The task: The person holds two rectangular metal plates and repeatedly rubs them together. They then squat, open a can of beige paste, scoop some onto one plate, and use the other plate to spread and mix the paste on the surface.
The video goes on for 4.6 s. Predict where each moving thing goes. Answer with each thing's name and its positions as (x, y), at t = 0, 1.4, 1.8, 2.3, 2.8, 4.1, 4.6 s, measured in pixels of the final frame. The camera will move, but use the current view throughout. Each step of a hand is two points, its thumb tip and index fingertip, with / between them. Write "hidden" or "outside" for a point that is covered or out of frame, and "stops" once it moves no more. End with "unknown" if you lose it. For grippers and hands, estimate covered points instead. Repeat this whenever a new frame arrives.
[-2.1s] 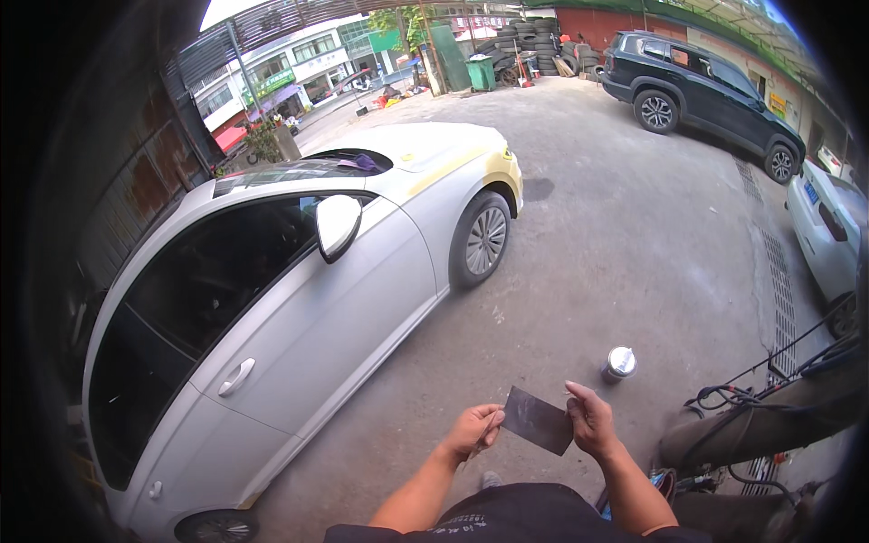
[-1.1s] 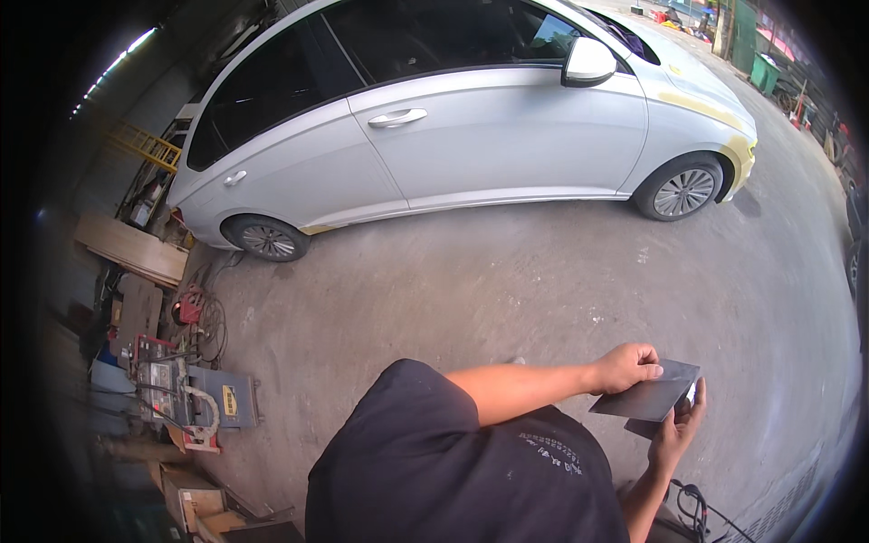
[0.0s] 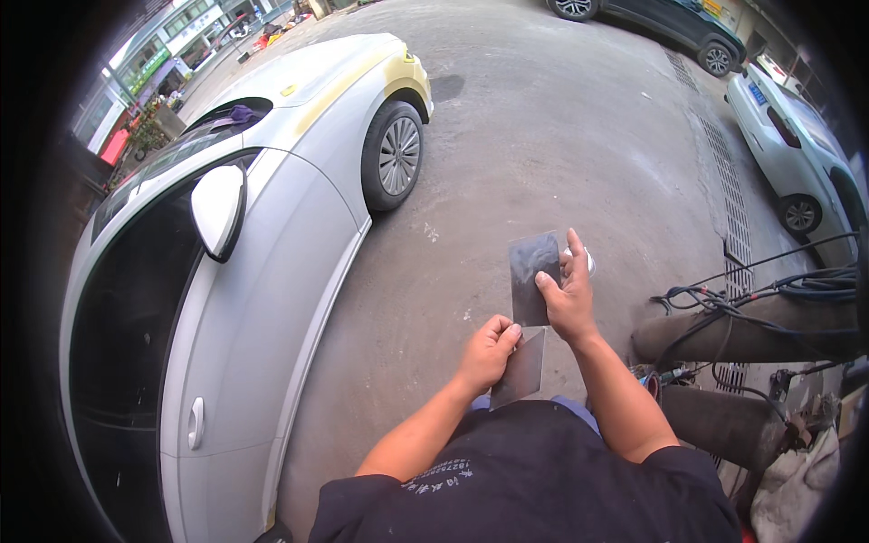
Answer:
rectangular metal plate: (520, 369) (544, 106) (531, 75) (545, 66) (578, 58) (567, 27) (558, 12)
rectangular metal plate: (535, 278) (590, 134) (578, 71) (578, 71) (598, 60) (585, 22) (570, 11)
left hand: (519, 329)/(519, 340) (539, 101)/(539, 100) (529, 72)/(529, 73) (551, 55)/(551, 61) (585, 50)/(584, 55) (563, 21)/(566, 26) (557, 10)/(551, 11)
right hand: (546, 275)/(572, 233) (589, 126)/(595, 118) (580, 61)/(590, 63) (579, 70)/(583, 62) (596, 60)/(597, 50) (591, 24)/(584, 17) (577, 16)/(567, 6)

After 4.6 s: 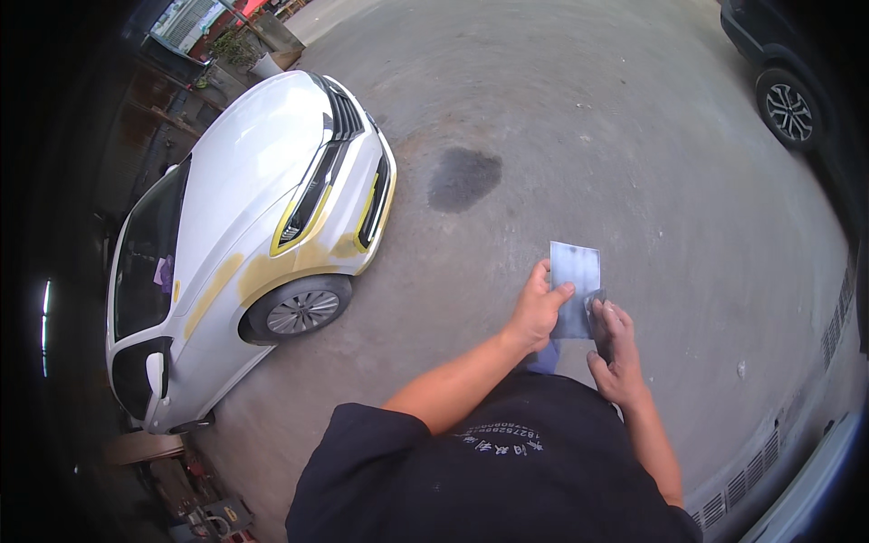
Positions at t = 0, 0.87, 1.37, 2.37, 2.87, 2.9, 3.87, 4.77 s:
rectangular metal plate: (574, 289) (571, 160) (581, 180) (565, 427) (596, 419) (593, 421) (607, 433) (564, 441)
rectangular metal plate: (597, 323) (626, 173) (631, 212) (621, 424) (608, 380) (612, 386) (685, 399) (642, 414)
left hand: (571, 283)/(566, 264) (570, 162)/(561, 142) (590, 195)/(572, 175) (575, 434)/(559, 419) (589, 432)/(572, 411) (587, 432)/(569, 412) (600, 447)/(571, 425) (560, 442)/(578, 416)
right hand: (598, 354)/(606, 303) (635, 198)/(625, 159) (647, 227)/(620, 199) (643, 423)/(613, 422) (647, 404)/(627, 411) (648, 406)/(629, 413) (685, 401)/(663, 411) (670, 407)/(645, 418)

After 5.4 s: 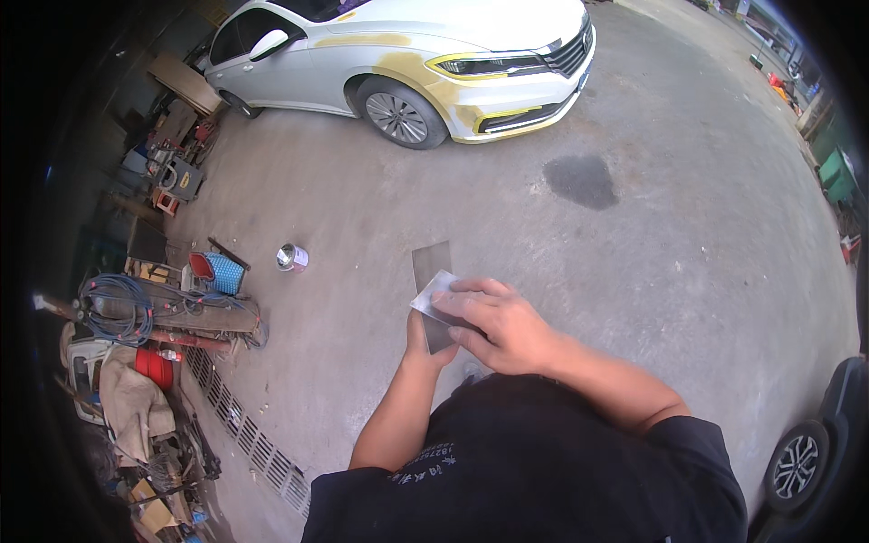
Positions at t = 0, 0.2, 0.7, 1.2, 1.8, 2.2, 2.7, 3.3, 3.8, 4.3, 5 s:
rectangular metal plate: (434, 278) (427, 286) (450, 309) (455, 304) (447, 337) (465, 333) (504, 339) (482, 376) (371, 371) (318, 320) (272, 245)
rectangular metal plate: (443, 301) (438, 340) (478, 243) (507, 303) (526, 288) (530, 325) (554, 335) (525, 330) (419, 320) (352, 334) (292, 223)
left hand: (426, 282)/(446, 274) (416, 275)/(440, 268) (431, 276)/(460, 268) (464, 312)/(441, 260) (436, 299)/(436, 302) (471, 291)/(474, 287) (516, 300)/(518, 303) (489, 332)/(490, 335) (367, 345)/(374, 354) (312, 318)/(316, 311) (270, 246)/(264, 246)
right hand: (462, 347)/(440, 313) (464, 364)/(436, 339) (478, 273)/(467, 239) (524, 309)/(505, 280) (533, 284)/(521, 255) (535, 319)/(526, 295) (550, 327)/(539, 302) (528, 323)/(516, 301) (419, 311)/(417, 284) (347, 328)/(344, 297) (303, 234)/(280, 205)

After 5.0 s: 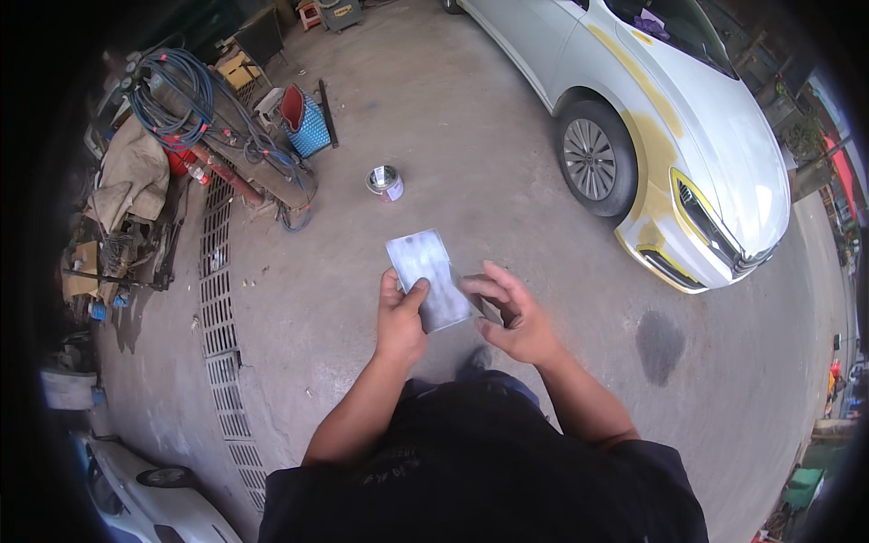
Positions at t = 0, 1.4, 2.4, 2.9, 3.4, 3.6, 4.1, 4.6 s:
rectangular metal plate: (428, 280) (399, 151) (409, 80) (412, 61) (434, 36) (447, 34) (478, 21) (452, 28)
rectangular metal plate: (482, 301) (441, 117) (438, 49) (432, 38) (461, 15) (488, 11) (488, 15) (429, 36)
left hand: (425, 282)/(413, 266) (416, 127)/(418, 131) (413, 64)/(417, 67) (425, 50)/(426, 53) (446, 32)/(445, 34) (458, 28)/(457, 34) (481, 17)/(487, 21) (454, 27)/(463, 32)
right hand: (482, 323)/(487, 264) (440, 138)/(427, 127) (443, 58)/(433, 50) (432, 46)/(424, 41) (464, 20)/(460, 16) (486, 17)/(487, 11) (489, 12)/(500, 17) (429, 33)/(444, 48)

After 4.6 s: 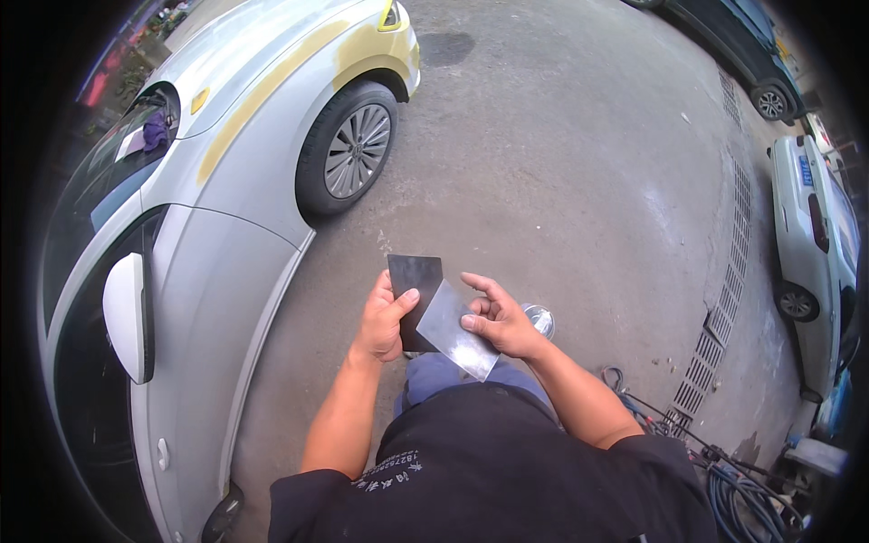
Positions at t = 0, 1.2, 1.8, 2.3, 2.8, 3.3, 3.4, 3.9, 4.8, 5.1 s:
rectangular metal plate: (414, 299) (490, 343) (497, 324) (488, 307) (484, 311) (488, 314) (490, 316) (498, 320) stops
rectangular metal plate: (458, 330) (515, 361) (531, 332) (510, 300) (504, 301) (508, 305) (510, 306) (517, 303) (524, 310) (540, 319)
small white tube: (535, 318) (535, 318) (535, 318) (537, 326) (554, 353) (531, 363) stops
round metal can lid: (536, 320) (536, 320) (536, 320) (536, 320) (536, 320) (536, 320) (536, 320) (538, 323) (540, 391) (541, 388)
left hand: (415, 292)/(411, 272) (515, 338)/(515, 335) (519, 317)/(517, 317) (508, 285)/(508, 287) (502, 288)/(501, 291) (507, 293)/(501, 297) (510, 295)/(506, 295) (516, 302)/(514, 293) (521, 292)/(519, 294) (529, 299)/(528, 302)
right hand: (465, 323)/(464, 280) (519, 365)/(533, 354) (538, 335)/(549, 330) (543, 320)/(562, 319) (549, 349)/(568, 353) (545, 344)/(555, 342) (546, 337)/(555, 332) (552, 334)/(564, 327) (534, 377)/(544, 372) (542, 338)/(547, 324)

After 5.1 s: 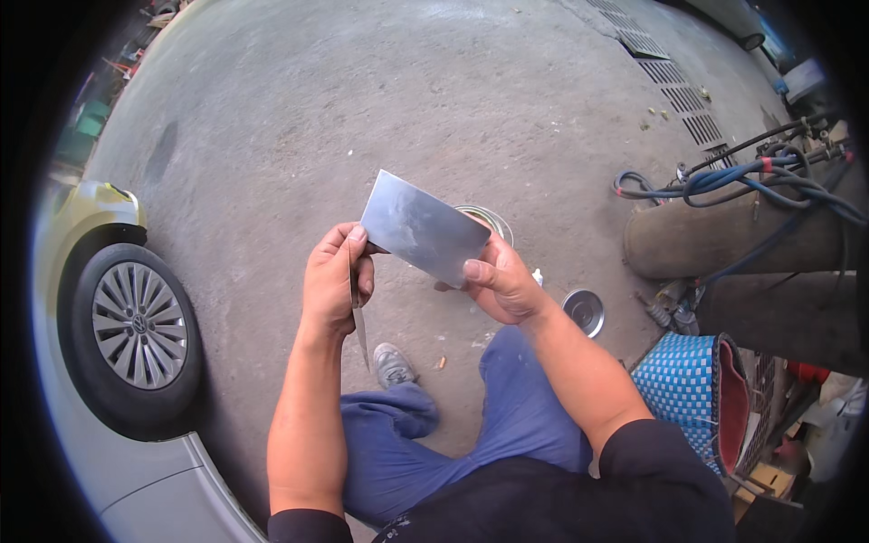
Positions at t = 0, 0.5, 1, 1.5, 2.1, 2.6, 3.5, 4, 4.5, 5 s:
rectangular metal plate: (358, 315) (369, 309) (378, 330) (455, 338) (450, 344) (447, 343) (407, 302) (436, 257) (473, 299) (455, 318)
rectangular metal plate: (424, 229) (492, 232) (468, 235) (469, 233) (463, 246) (453, 249) (515, 228) (561, 232) (612, 282) (584, 329)
left hand: (358, 227)/(372, 232) (353, 238)/(365, 246) (361, 264)/(363, 268) (446, 302)/(435, 270) (445, 310)/(438, 267) (442, 310)/(436, 265) (404, 288)/(411, 277) (420, 252)/(443, 209) (445, 289)/(458, 233) (421, 319)/(450, 251)
right hand: (470, 254)/(455, 220) (501, 237)/(488, 218) (478, 237)/(476, 221) (477, 243)/(471, 224) (462, 247)/(459, 240) (467, 256)/(449, 246) (536, 241)/(523, 211) (616, 270)/(640, 244) (700, 353)/(680, 283) (647, 399)/(627, 363)

